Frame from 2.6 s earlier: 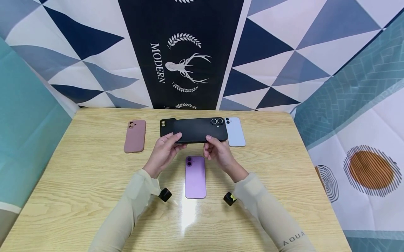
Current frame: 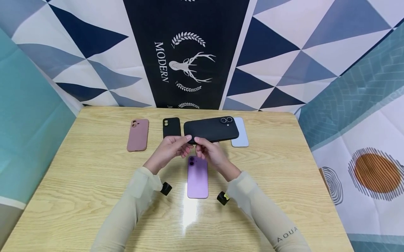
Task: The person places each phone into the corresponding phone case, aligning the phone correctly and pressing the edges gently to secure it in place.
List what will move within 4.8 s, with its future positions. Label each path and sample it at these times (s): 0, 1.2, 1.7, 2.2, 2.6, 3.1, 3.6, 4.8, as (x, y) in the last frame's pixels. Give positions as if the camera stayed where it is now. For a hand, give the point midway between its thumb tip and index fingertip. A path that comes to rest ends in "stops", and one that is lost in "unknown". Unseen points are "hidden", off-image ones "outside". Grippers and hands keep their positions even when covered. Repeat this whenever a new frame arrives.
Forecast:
black phone in black case: (211, 130) (207, 130) (200, 124) (200, 122) (200, 120) (201, 122) (203, 127) (209, 129)
left hand: (197, 143) (196, 138) (193, 134) (195, 133) (196, 134) (200, 136) (204, 143) (177, 137)
right hand: (203, 144) (200, 144) (207, 135) (210, 128) (210, 126) (213, 125) (218, 126) (223, 127)

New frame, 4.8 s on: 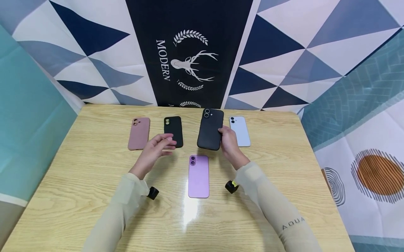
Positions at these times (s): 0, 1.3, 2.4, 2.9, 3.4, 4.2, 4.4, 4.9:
left hand: (179, 137) (156, 136) (150, 137) (148, 135) (147, 134) (142, 134) stops
right hand: (225, 127) (226, 129) (223, 130) (223, 131) (222, 136) (223, 136) (226, 137) (226, 131)

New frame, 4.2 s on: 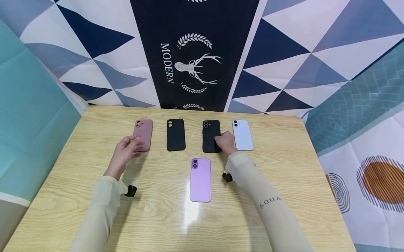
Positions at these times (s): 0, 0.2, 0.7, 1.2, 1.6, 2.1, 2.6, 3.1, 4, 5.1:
right hand: (226, 139) (229, 140) (228, 134) (232, 133) (235, 131) (241, 130) (247, 130) (253, 131) (257, 131) (254, 133)

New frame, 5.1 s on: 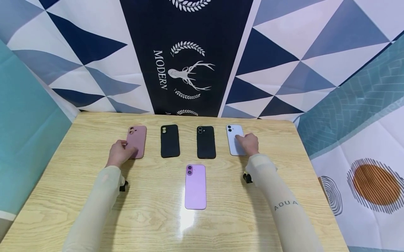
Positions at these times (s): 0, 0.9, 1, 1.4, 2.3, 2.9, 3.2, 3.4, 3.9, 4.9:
pink phone case: (136, 142) (136, 141) (136, 141) (135, 142) (134, 141) (132, 141) (132, 140) (132, 138) (140, 136) (150, 134)
light blue phone: (237, 140) (236, 139) (236, 139) (236, 140) (237, 140) (237, 140) (235, 139) (234, 139) (233, 138) (227, 138)
left hand: (136, 145) (137, 145) (137, 145) (138, 146) (134, 145) (132, 142) (130, 141) (131, 140) (139, 137) (149, 134)

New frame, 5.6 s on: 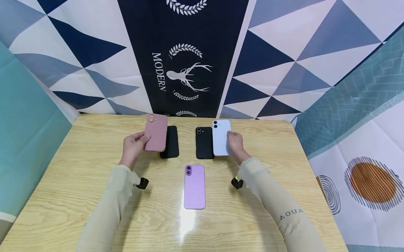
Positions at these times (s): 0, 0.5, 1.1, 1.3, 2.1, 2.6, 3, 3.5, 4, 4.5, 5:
pink phone case: (156, 132) (160, 131) (171, 130) (172, 131) (180, 131) (186, 131) (188, 132) (190, 133) (192, 133) (194, 134) (196, 135)
light blue phone: (222, 137) (220, 137) (215, 137) (214, 137) (207, 136) (205, 136) (205, 137) (206, 138) stops
left hand: (155, 134) (159, 133) (169, 131) (171, 131) (179, 132) (185, 132) (188, 133) (189, 134) (191, 134) (193, 135) (195, 137)
right hand: (236, 133) (233, 133) (228, 133) (226, 132) (220, 131) (218, 131) stops

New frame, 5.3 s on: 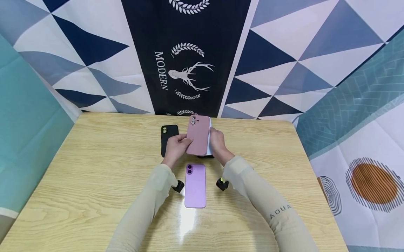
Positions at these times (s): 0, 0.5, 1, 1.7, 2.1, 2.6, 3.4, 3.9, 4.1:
pink phone case: (198, 135) (199, 136) (199, 136) (200, 137) (201, 138) (207, 141) (205, 148) (200, 144) (196, 139)
left hand: (197, 137) (199, 138) (200, 139) (200, 141) (203, 144) (194, 132) (197, 139) (192, 137) (187, 134)
right hand: (218, 128) (216, 128) (213, 128) (208, 132) (208, 134) (211, 136) (208, 143) (211, 133) (215, 130)

